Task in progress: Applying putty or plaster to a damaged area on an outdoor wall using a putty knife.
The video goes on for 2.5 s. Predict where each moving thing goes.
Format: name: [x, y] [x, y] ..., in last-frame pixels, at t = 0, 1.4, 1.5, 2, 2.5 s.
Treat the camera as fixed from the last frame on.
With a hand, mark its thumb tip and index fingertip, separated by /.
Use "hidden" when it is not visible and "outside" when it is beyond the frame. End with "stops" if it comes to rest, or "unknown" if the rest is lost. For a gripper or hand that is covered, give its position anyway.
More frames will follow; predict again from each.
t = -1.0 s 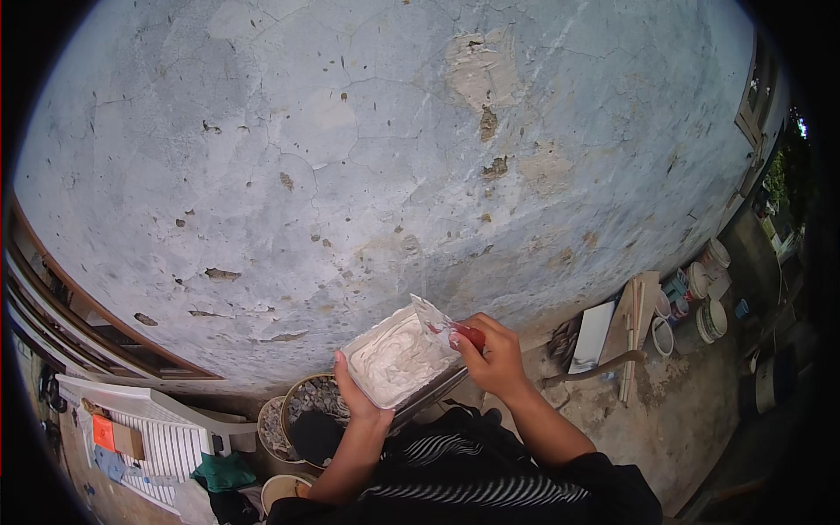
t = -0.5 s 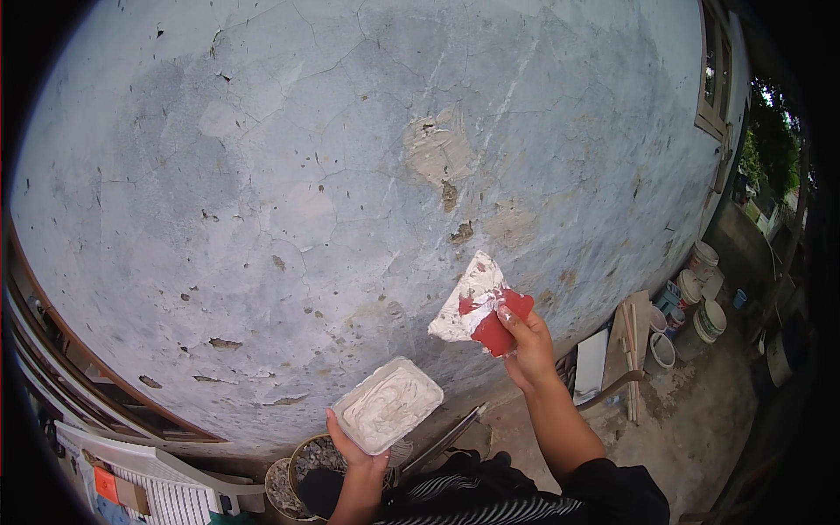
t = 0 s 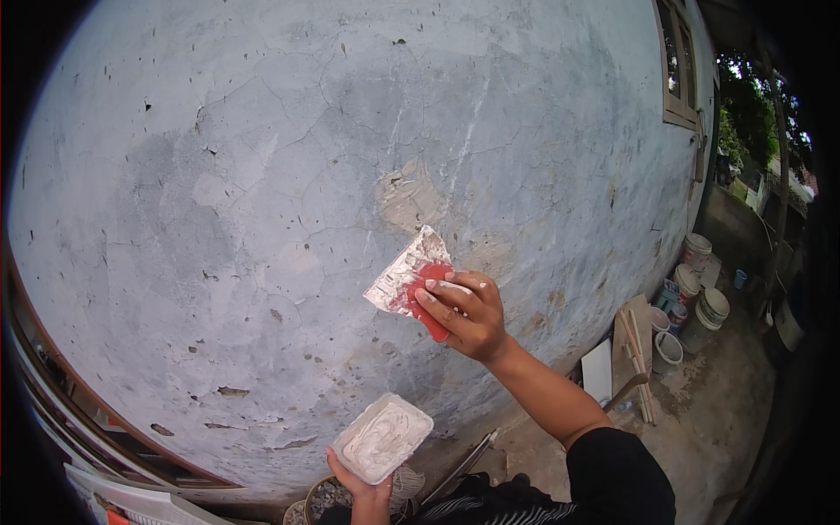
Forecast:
red putty knife: [419, 282] [418, 299] [422, 292] [407, 305] [406, 303]
right hand: [430, 309]/[417, 294] [428, 325]/[416, 310] [430, 321]/[420, 305] [416, 328]/[406, 312] [419, 322]/[403, 308]

